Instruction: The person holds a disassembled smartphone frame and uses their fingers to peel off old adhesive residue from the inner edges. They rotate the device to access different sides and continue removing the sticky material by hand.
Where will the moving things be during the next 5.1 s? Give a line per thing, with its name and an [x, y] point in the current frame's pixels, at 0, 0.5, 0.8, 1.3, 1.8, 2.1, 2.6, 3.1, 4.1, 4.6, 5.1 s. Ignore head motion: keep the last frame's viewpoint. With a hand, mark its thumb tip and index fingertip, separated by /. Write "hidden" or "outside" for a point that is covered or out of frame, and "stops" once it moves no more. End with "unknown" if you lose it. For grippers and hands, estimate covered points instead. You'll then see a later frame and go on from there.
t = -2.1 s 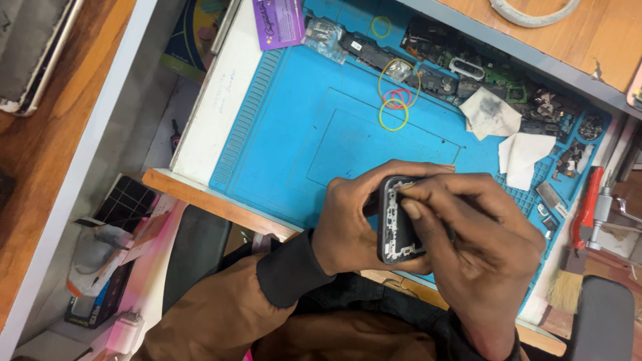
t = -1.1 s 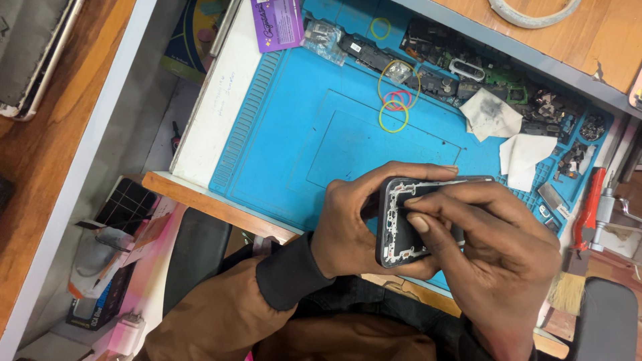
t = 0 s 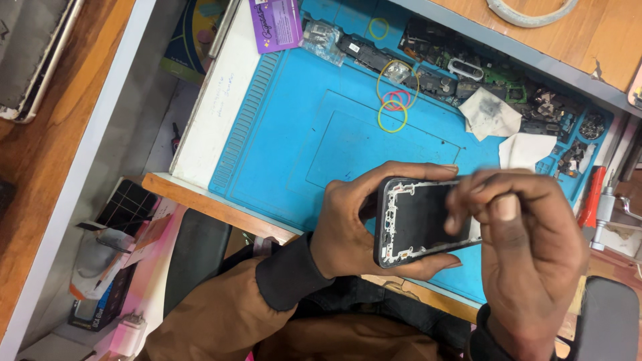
small black scraper pick: hidden hidden hidden hidden hidden hidden [457, 183] [415, 181] [404, 187] stops
left hand: [450, 271]/[439, 177] [446, 256]/[439, 177] [440, 246]/[433, 178] [451, 265]/[437, 169] [440, 262]/[429, 166] [442, 263]/[431, 167] [441, 282]/[430, 169] [437, 294]/[424, 142] [434, 291]/[429, 164] [442, 275]/[435, 163] [438, 285]/[433, 168]
right hand: [497, 204]/[483, 198] [412, 214]/[432, 193] [421, 203]/[438, 193] [512, 192]/[497, 200] [429, 246]/[459, 250] [498, 195]/[472, 174] [455, 191]/[475, 166] [423, 195]/[434, 167] [412, 197]/[425, 171] [399, 197]/[407, 169] [406, 206]/[401, 183]

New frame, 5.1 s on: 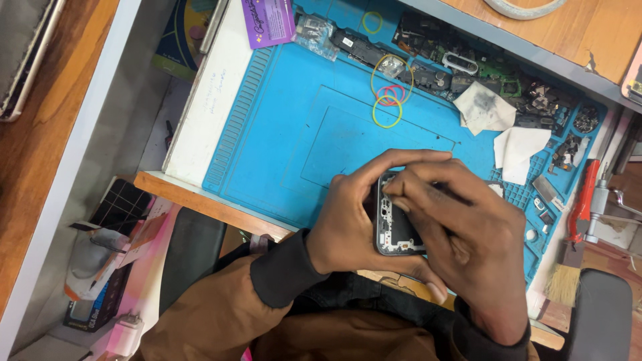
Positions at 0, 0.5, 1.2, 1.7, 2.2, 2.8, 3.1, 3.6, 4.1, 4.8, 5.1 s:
disassembled smartphone frame: [426, 213] [430, 211] [430, 214] [428, 213] [423, 217] [393, 208] [390, 198] [389, 199] [390, 206] stops
small black scraper pick: [407, 181] [409, 181] hidden hidden hidden [418, 159] [385, 153] [387, 142] [393, 145] [384, 158] [377, 161]
left hand: [437, 280]/[433, 163] [438, 280]/[436, 168] [435, 274]/[435, 172] [434, 282]/[440, 171] [428, 286]/[440, 171] [343, 197]/[394, 120] [317, 164]/[397, 121] [318, 170]/[398, 124] [323, 174]/[400, 132] [324, 181]/[402, 133] [324, 181]/[405, 135]
right hand: [405, 201]/[400, 179] [413, 185]/[417, 162] [412, 185]/[419, 163] [413, 194]/[418, 173] [408, 203]/[414, 182] [419, 171]/[432, 149] [385, 166]/[400, 142] [389, 158]/[403, 139] [394, 152]/[411, 132] [386, 163]/[400, 147] [379, 168]/[393, 154]

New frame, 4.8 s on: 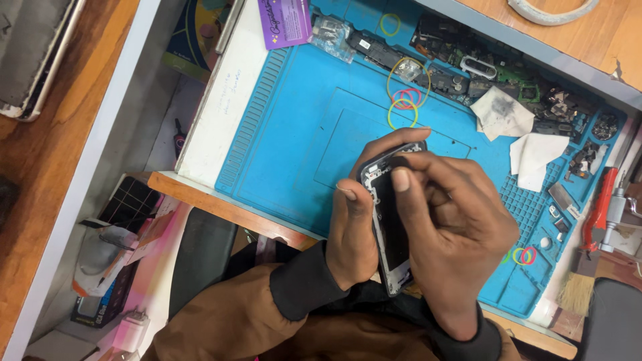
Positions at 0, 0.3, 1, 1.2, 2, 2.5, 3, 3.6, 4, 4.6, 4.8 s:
small black scraper pick: [398, 163] [391, 167] [375, 176] [382, 167] [376, 168] [392, 167] [399, 168] [406, 169] [410, 170] [395, 164] [398, 165]
left hand: [340, 188]/[417, 139] [340, 188]/[420, 140] [341, 158]/[422, 150] [339, 160]/[418, 152] [347, 151]/[420, 156] [348, 156]/[423, 151] [354, 153]/[422, 162] [359, 151]/[427, 165] stops
right hand: [399, 169]/[414, 153] [393, 174]/[408, 160] [380, 184]/[387, 167] [383, 175]/[400, 155] [381, 176]/[390, 157] [393, 183]/[412, 159] [383, 185]/[390, 168] [389, 182]/[395, 165] [413, 178]/[424, 160] [398, 175]/[412, 155] [400, 174]/[414, 157]

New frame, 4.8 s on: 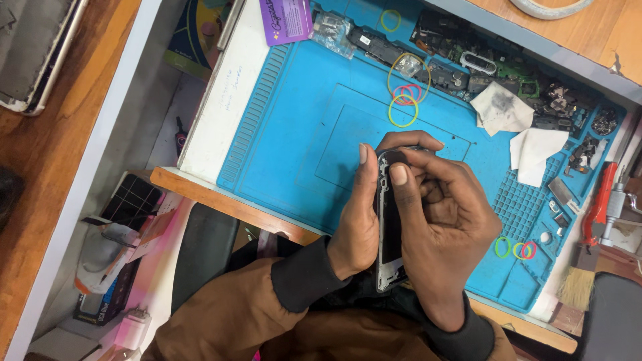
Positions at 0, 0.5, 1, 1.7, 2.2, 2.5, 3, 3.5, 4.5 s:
disassembled smartphone frame: [403, 217] [404, 217] [401, 224] [389, 214] [382, 203] [387, 212] [390, 216] stops
small black scraper pick: [396, 158] [397, 157] hidden hidden hidden [397, 212] [388, 148] [377, 158] [396, 150]
left hand: [358, 145]/[429, 156] [361, 143]/[431, 153] [384, 190]/[383, 148] [361, 130]/[411, 154] [351, 119]/[406, 140] [358, 122]/[418, 145] [365, 131]/[432, 146] [363, 132]/[409, 155] [376, 121]/[414, 158]
right hand: [399, 168]/[413, 150] [399, 166]/[410, 150] [394, 180]/[398, 160] [370, 232]/[371, 209] [366, 286]/[355, 267] [408, 229]/[406, 206] [391, 164]/[400, 137] [384, 169]/[386, 143] [400, 164]/[408, 139]

